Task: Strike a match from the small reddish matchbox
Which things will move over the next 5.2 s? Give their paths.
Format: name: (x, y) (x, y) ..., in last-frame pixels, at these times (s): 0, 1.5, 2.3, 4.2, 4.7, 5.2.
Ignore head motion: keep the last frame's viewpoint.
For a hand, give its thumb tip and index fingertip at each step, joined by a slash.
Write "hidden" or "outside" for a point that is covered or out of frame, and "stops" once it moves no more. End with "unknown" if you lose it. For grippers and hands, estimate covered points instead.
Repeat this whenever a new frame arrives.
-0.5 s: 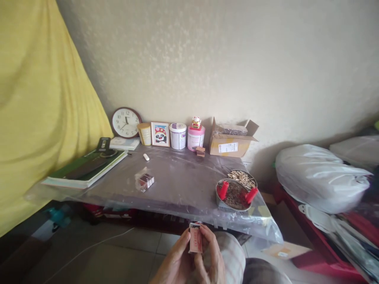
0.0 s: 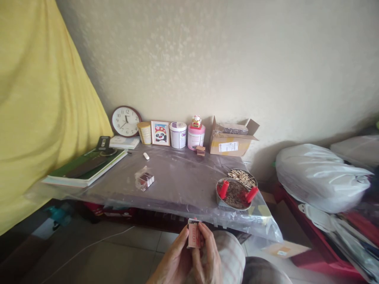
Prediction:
small reddish matchbox: (194, 234) (187, 246) (188, 246) (189, 233) (187, 236) (190, 234)
left hand: (186, 228)/(198, 222) (191, 231)/(200, 226) (188, 239)/(195, 237) (185, 229)/(190, 224) (185, 223)/(189, 224) (186, 232)/(190, 222)
right hand: (198, 242)/(200, 225) (198, 238)/(194, 242) (199, 241)/(195, 245) (198, 241)/(197, 240) unknown

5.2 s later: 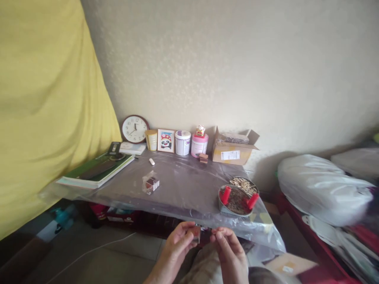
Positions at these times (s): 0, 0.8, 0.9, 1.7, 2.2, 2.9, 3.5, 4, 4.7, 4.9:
small reddish matchbox: (195, 234) (206, 235) (206, 233) (207, 233) (206, 232) (206, 230) (201, 226) (203, 228) (206, 231) (210, 235)
wooden matchstick: hidden (213, 232) (218, 233) (220, 228) (222, 224) (214, 228) (229, 221) (220, 234) (225, 223) (219, 223)
left hand: (191, 232)/(194, 223) (201, 237)/(205, 227) (200, 233)/(204, 225) (202, 232)/(205, 226) (201, 228)/(204, 223) (202, 229)/(206, 225) (198, 226)/(201, 222) (201, 227)/(203, 223) (202, 233)/(206, 223) (203, 238)/(208, 227)

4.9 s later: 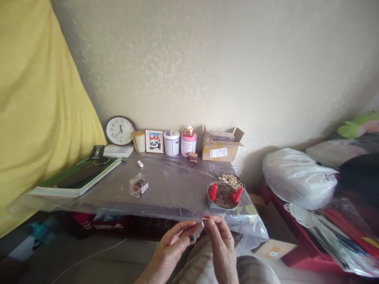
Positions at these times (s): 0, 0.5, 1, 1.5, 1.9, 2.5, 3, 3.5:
small reddish matchbox: (196, 230) (190, 225) (185, 227) (188, 230) (190, 229) (190, 228) (180, 225) (178, 224)
wooden matchstick: (205, 219) (199, 225) (194, 231) (194, 232) (200, 228) (212, 220) (222, 208) (224, 199)
left hand: (188, 235)/(194, 224) (183, 227)/(187, 220) (188, 234)/(186, 219) (185, 236)/(189, 221) (186, 230)/(191, 223) (187, 228)/(189, 225) (177, 226)/(180, 223) (173, 226)/(177, 224)
right hand: (211, 222)/(208, 221) (205, 231)/(201, 228) (202, 236)/(199, 233) (201, 240)/(197, 235) (206, 238)/(202, 233) (217, 224)/(214, 221) (229, 213)/(226, 212) (230, 204)/(228, 205)

